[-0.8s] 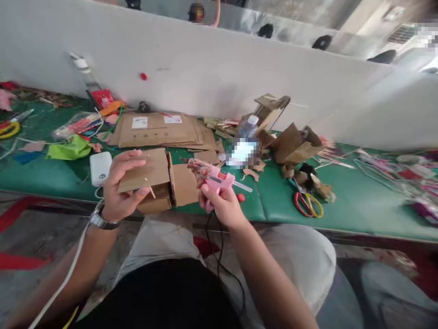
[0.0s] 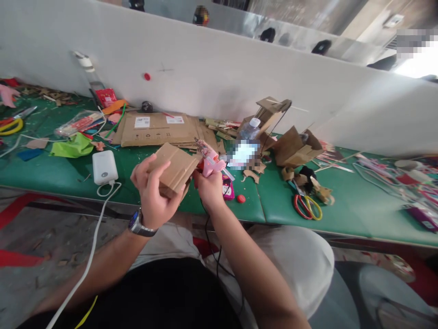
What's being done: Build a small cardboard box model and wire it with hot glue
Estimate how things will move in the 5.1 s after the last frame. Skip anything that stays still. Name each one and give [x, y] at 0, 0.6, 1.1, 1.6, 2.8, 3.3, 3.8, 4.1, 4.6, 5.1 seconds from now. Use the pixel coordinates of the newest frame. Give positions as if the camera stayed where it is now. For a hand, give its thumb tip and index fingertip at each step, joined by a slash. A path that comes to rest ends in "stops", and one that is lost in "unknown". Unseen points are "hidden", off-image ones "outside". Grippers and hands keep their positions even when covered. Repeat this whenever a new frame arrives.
small cardboard box model: [174, 170] [185, 170] [188, 171] [192, 170] [179, 163] [180, 168] [197, 158] [201, 156] [200, 149] [197, 150]
pink hot glue gun: [211, 161] [222, 160] [221, 143] [218, 138] [209, 175] [211, 171] [231, 163] [257, 151] [235, 168] [222, 172]
left hand: [183, 185]/[170, 163] [176, 193]/[159, 154] [189, 188]/[172, 152] [189, 183]/[184, 154] [178, 169]/[177, 137] unknown
right hand: [189, 168]/[194, 166] [195, 167]/[205, 161] [201, 154]/[205, 149] [198, 148]/[201, 145] [190, 179]/[203, 160] [194, 171]/[198, 162] [217, 163]/[215, 167] [247, 153]/[239, 162] [226, 177]/[212, 167] [211, 179]/[205, 177]

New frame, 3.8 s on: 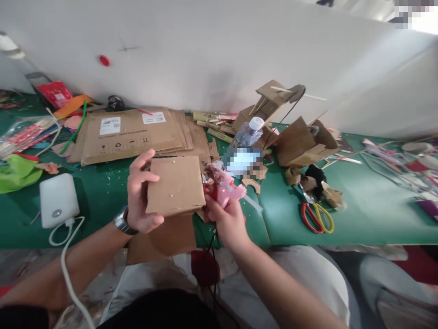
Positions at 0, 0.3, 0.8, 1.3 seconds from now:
small cardboard box model: [175, 187] [175, 197] [170, 190] [168, 189]
pink hot glue gun: [223, 187] [264, 192] [227, 231] [209, 226]
left hand: [164, 221]/[159, 177] [147, 235]/[169, 185] [132, 221]/[175, 179] [138, 205]/[171, 182]
right hand: [203, 192]/[203, 190] [247, 202]/[235, 200] [213, 251]/[192, 219] [191, 243]/[184, 229]

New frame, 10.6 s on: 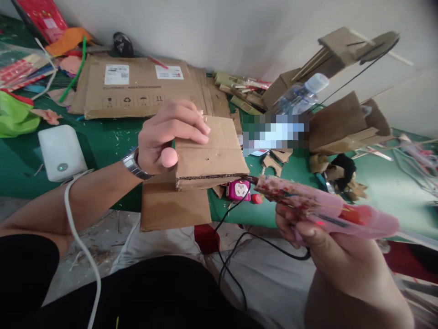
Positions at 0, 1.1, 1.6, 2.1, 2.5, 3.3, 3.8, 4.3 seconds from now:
pink hot glue gun: hidden hidden hidden [331, 211] [341, 213] [295, 216] [266, 218] [267, 214]
left hand: [170, 164]/[205, 145] [170, 163]/[207, 145] [169, 164]/[207, 144] [168, 163]/[208, 144] [168, 164]/[207, 145] [170, 166]/[205, 146] [173, 168]/[211, 146] [175, 173]/[208, 147]

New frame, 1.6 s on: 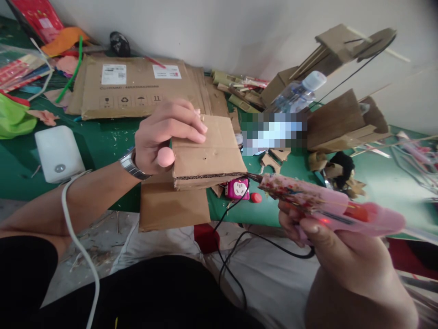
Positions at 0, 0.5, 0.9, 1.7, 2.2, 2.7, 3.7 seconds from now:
pink hot glue gun: hidden [328, 209] [338, 210] [292, 214] [263, 217] [264, 213] [272, 213]
left hand: [165, 163]/[203, 143] [165, 163]/[205, 143] [164, 164]/[204, 144] [167, 165]/[202, 145] [169, 168]/[208, 145] [171, 172]/[205, 146] [170, 168]/[205, 145]

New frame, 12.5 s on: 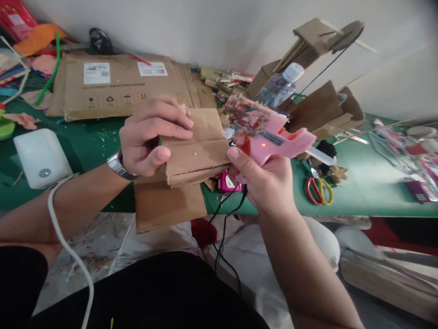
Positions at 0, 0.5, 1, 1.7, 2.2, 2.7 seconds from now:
pink hot glue gun: [268, 134] [259, 132] [258, 132] [254, 133] stops
left hand: [166, 156]/[192, 141] [170, 151]/[189, 140] [164, 184]/[180, 160] [188, 187]/[188, 175] [190, 190]/[187, 174] [160, 192]/[162, 119]
right hand: [226, 146]/[234, 146] [219, 147]/[231, 146] [215, 151]/[229, 146] stops

